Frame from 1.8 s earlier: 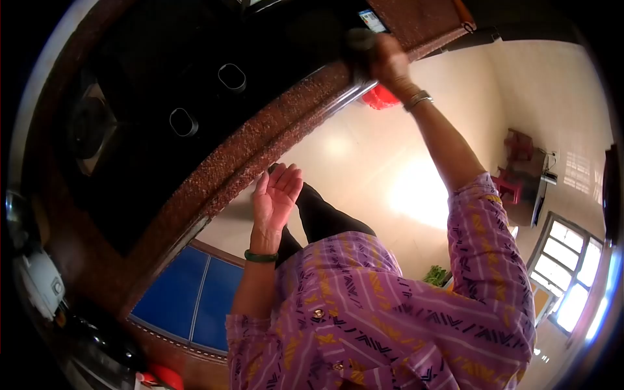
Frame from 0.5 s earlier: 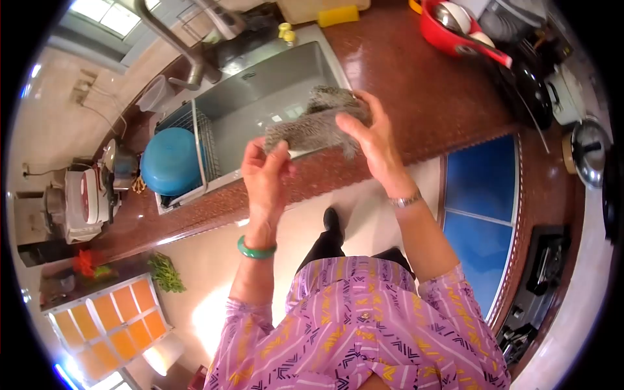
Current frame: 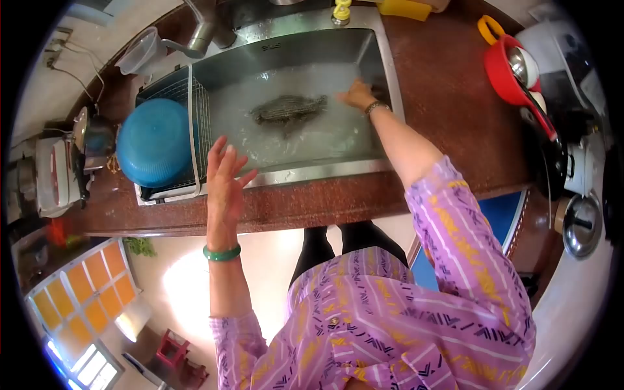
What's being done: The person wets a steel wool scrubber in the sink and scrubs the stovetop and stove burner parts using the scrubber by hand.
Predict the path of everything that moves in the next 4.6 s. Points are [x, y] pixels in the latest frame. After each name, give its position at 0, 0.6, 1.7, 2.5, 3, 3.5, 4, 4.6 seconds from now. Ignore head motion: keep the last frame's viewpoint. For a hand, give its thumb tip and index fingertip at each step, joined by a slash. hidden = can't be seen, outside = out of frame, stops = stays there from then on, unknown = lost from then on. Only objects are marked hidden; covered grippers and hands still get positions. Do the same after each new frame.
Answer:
steel wool scrubber: hidden hidden outside [329, 86] [337, 106] [430, 152] [464, 331] [462, 352]
left hand: [230, 147]/[223, 138] [271, 114]/[271, 117] [262, 0]/outside [317, 57]/[315, 54] [310, 64]/[318, 62] [287, 28]/[279, 10] [503, 308]/[508, 306] [482, 346]/[485, 341]
right hand: [333, 94]/[350, 82] [281, 109]/[285, 116] outside [331, 79]/[325, 78] [347, 81]/[336, 75] [449, 143]/[434, 112] [471, 331]/[473, 328] [467, 355]/[464, 354]

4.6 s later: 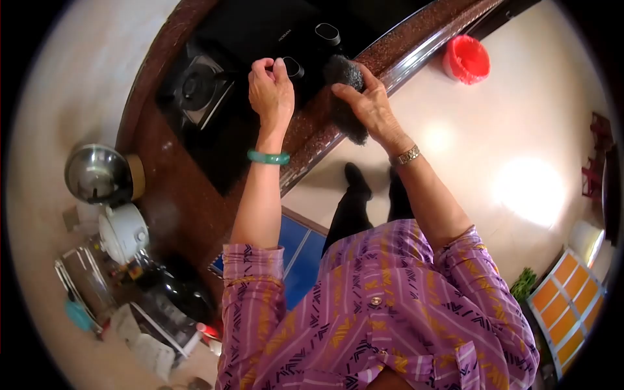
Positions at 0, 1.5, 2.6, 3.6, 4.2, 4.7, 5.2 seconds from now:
steel wool scrubber: [344, 96] [298, 62] [307, 64] [314, 72] [327, 81] [343, 100] [328, 143]
left hand: [281, 60]/[273, 65] [283, 54]/[281, 63] [282, 52]/[281, 60] [281, 55]/[281, 63] [280, 52]/[280, 62] [263, 60]/[268, 62] [305, 151]/[295, 142]
right hand: [335, 85]/[339, 68] [300, 67]/[294, 61] [307, 65]/[300, 61] [314, 75]/[308, 67] [330, 87]/[319, 75] [344, 102]/[326, 95] [334, 129]/[308, 140]

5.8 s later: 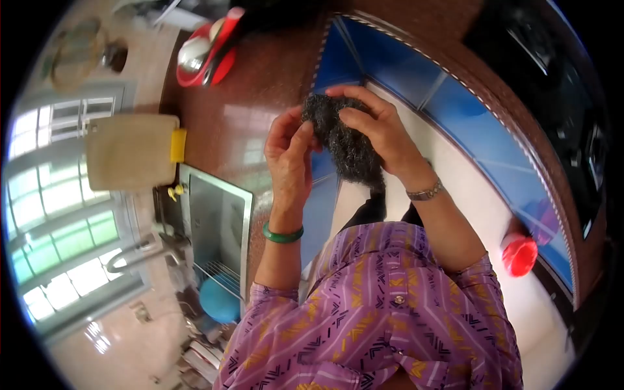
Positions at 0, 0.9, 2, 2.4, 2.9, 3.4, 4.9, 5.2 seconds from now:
steel wool scrubber: [344, 138] [212, 193] [191, 205] [194, 205] [210, 177] [541, 155] [563, 148] [563, 149]
left hand: [307, 126]/[303, 110] [179, 202]/[183, 199] [169, 183]/[172, 188] [169, 182]/[173, 187] [171, 197]/[170, 194] [429, 53]/[432, 53] [569, 124]/[565, 123] [567, 123]/[564, 121]
right hand: [342, 113]/[330, 96] [194, 186]/[198, 186] [178, 197]/[180, 198] [180, 197]/[184, 200] [192, 164]/[193, 167] [560, 144]/[554, 137] [572, 141]/[569, 140] [572, 141]/[569, 138]

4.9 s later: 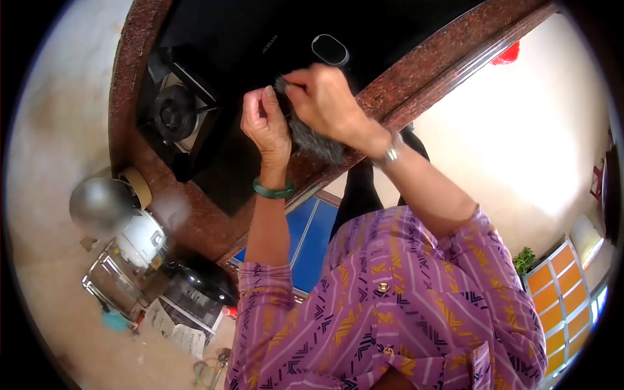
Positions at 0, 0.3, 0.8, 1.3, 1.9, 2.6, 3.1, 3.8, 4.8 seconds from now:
steel wool scrubber: [310, 135] [311, 135] [328, 157] [343, 171] [338, 162] [331, 151] [328, 162] [327, 155] [328, 154]
left hand: [267, 86]/[269, 94] [268, 87]/[268, 92] [273, 93]/[267, 93] [272, 107]/[268, 99] [264, 100]/[262, 95] [261, 89]/[264, 94] [263, 89]/[265, 96] [262, 89]/[263, 97] [268, 86]/[269, 93]
right hand: [292, 91]/[294, 90] [292, 92]/[292, 90] [301, 111]/[307, 110] [299, 112]/[307, 110] [297, 108]/[303, 107] [302, 102]/[303, 106] [309, 112]/[311, 113] [302, 102]/[299, 100] [307, 109]/[303, 106]

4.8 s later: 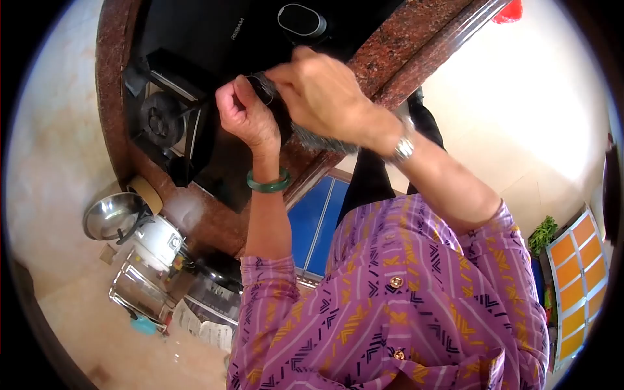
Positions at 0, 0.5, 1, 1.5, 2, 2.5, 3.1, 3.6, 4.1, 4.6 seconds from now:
steel wool scrubber: [320, 139] [318, 156] [302, 138] [295, 158] [292, 179] [300, 160] [369, 94] [356, 77] [355, 60] [367, 73]
left hand: [240, 75]/[245, 82] [235, 79]/[242, 83] [244, 82]/[252, 84] [244, 78]/[252, 89] [241, 75]/[247, 95] [241, 74]/[244, 95] [252, 69]/[243, 63] [317, 25]/[305, 11] [310, 46]/[286, 8] [314, 44]/[289, 3]
right hand: [287, 92]/[284, 89] [317, 121]/[302, 105] [312, 144]/[299, 121] [291, 102]/[286, 84] [289, 126]/[292, 122] [308, 105]/[304, 91] [382, 47]/[384, 29] [335, 7]/[332, 5] [322, 5]/[322, 10] [341, 18]/[342, 20]

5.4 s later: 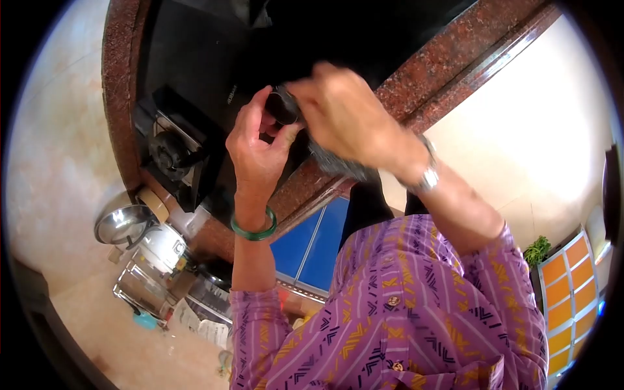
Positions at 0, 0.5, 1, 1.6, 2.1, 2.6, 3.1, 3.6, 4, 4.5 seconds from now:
steel wool scrubber: [334, 161] [323, 154] [344, 148] [317, 109] [291, 108] [269, 106] [257, 98] [263, 104] [269, 114] [245, 83]
left hand: [296, 121]/[270, 86] [295, 126]/[272, 87] [302, 120]/[261, 97] [307, 113]/[272, 118] [302, 110]/[270, 115] [300, 112]/[276, 121] [296, 120]/[275, 131] [295, 111]/[274, 123] [297, 122]/[278, 133] [293, 121]/[273, 131]
right hand: [309, 108]/[309, 104] [300, 99]/[295, 92] [311, 96]/[296, 86] [275, 80]/[267, 83] [268, 86]/[256, 93] [258, 92]/[259, 106] [250, 93]/[257, 103] [253, 95]/[262, 105] [261, 114]/[265, 113] [242, 89]/[244, 92]

